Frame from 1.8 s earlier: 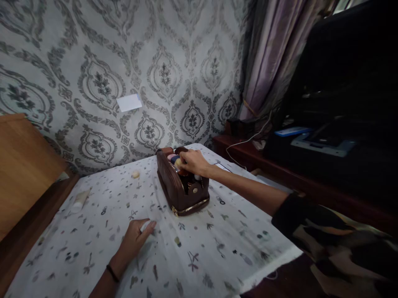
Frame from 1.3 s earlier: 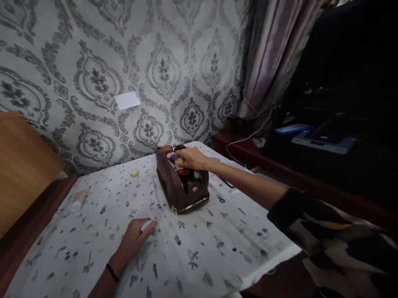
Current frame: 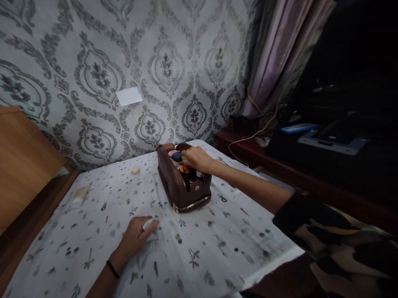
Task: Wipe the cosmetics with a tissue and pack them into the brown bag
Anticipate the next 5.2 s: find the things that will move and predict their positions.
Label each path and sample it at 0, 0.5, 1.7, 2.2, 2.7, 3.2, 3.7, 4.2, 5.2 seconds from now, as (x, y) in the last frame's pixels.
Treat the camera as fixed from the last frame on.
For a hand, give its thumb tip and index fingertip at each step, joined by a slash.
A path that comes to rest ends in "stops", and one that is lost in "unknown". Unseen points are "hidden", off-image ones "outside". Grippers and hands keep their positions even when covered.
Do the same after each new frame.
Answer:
white tissue: (147, 224) (148, 224) (147, 224) (135, 208) (128, 172) (132, 177) (136, 181) (144, 209) (138, 216)
left hand: (157, 220)/(145, 231) (157, 221)/(145, 233) (157, 219)/(147, 234) (137, 207)/(139, 204) (134, 173)/(133, 169) (137, 173)/(137, 169) (140, 180)/(138, 177) (144, 205)/(144, 202) (136, 203)/(137, 210)
right hand: (182, 161)/(184, 157) (184, 159)/(185, 159) (167, 191)/(171, 195) (138, 212)/(151, 219) (139, 220)/(151, 225) (140, 222)/(151, 226) (144, 204)/(145, 211) (147, 201)/(144, 211) (145, 211)/(141, 207)

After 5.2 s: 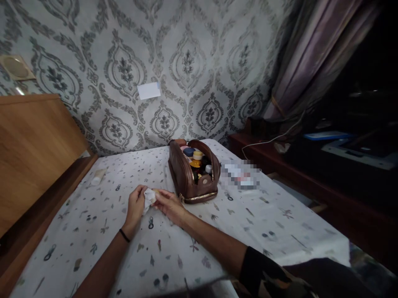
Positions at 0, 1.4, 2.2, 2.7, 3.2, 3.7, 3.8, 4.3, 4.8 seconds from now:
white tissue: (149, 199) (150, 201) (151, 206) (153, 207) (146, 206) (149, 207) (149, 207) (144, 204) (150, 192)
small yellow cosmetic jar: hidden (155, 199) (156, 201) (155, 199) (154, 197) (156, 196) (156, 197) (152, 196) (157, 189)
left hand: (148, 187)/(148, 194) (150, 188)/(148, 197) (154, 192)/(151, 200) (159, 195)/(159, 196) (150, 187)/(152, 194) (153, 190)/(152, 197) (152, 189)/(152, 197) (145, 185)/(144, 190) (154, 194)/(152, 181)
right hand: (155, 195)/(152, 192) (155, 197)/(153, 192) (151, 210)/(150, 200) (154, 206)/(155, 202) (151, 205)/(153, 195) (152, 203)/(157, 196) (152, 204)/(157, 197) (153, 201)/(153, 196) (159, 191)/(162, 189)

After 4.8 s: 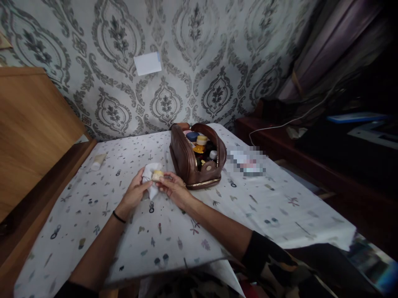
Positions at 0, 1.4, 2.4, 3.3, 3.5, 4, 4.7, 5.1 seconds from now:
white tissue: (150, 178) (151, 194) stops
small yellow cosmetic jar: (157, 175) (156, 186) stops
left hand: (154, 180)/(153, 167) (153, 175)/(151, 184) (154, 175)/(154, 181) (152, 175)/(149, 182) (152, 175)/(148, 182) (154, 176)/(155, 182) (154, 176)/(150, 184) (153, 175)/(152, 184)
right hand: (160, 177)/(163, 175) (152, 193)/(152, 185) (152, 190)/(159, 182) (152, 190)/(156, 180) (151, 190)/(155, 181) (154, 190)/(157, 180) (151, 192)/(154, 182) (151, 189)/(158, 181)

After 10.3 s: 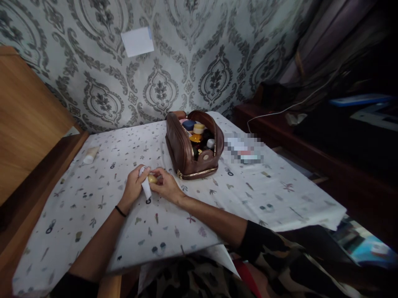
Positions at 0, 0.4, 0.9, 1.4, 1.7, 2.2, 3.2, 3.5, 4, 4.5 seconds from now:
white tissue: (146, 185) (145, 183) (145, 184) (149, 185) (149, 187) (152, 191) (157, 193) (158, 195) stops
small yellow cosmetic jar: (152, 178) (151, 176) (151, 177) (151, 171) (154, 171) (174, 152) (200, 132) (200, 132) (200, 129) (195, 130)
left hand: (150, 169)/(146, 176) (147, 166)/(144, 174) (147, 166)/(145, 175) (144, 164)/(149, 176) (147, 166)/(150, 178) (150, 169)/(149, 183) (158, 174)/(151, 184) (160, 175)/(154, 186) (162, 177)/(155, 186) (163, 178)/(156, 188)
right hand: (148, 185)/(150, 174) (148, 184)/(152, 175) (148, 185)/(150, 176) (147, 177)/(156, 169) (151, 178)/(154, 169) (172, 161)/(177, 149) (199, 139)/(202, 137) (201, 139)/(202, 138) (199, 134)/(201, 129) (194, 133)/(196, 127)

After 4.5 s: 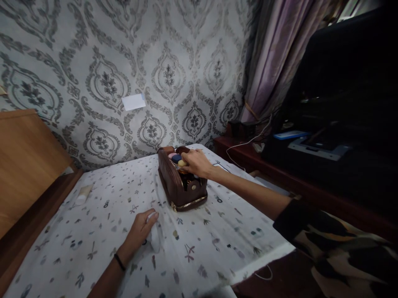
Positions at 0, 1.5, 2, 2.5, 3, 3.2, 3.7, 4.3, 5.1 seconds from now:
white tissue: (154, 233) (155, 233) (155, 233) (154, 234) (147, 223) (136, 211) (80, 198) (103, 205) (144, 216)
beige tube with white cap: (83, 195) (83, 195) (83, 195) (83, 195) (83, 195) (83, 195) (83, 195) (106, 200) (148, 208)
left hand: (158, 212)/(151, 225) (159, 213)/(154, 224) (160, 213)/(154, 225) (159, 213)/(153, 224) (152, 206)/(147, 217) (134, 199)/(133, 205) (84, 194)/(82, 192) unknown
right hand: (182, 167)/(183, 161) (182, 165)/(182, 162) (181, 165)/(182, 163) (183, 162)/(181, 160) (152, 232)/(167, 238) (137, 220)/(149, 230) (139, 222)/(145, 230) (145, 214)/(140, 216) (150, 209)/(147, 208)

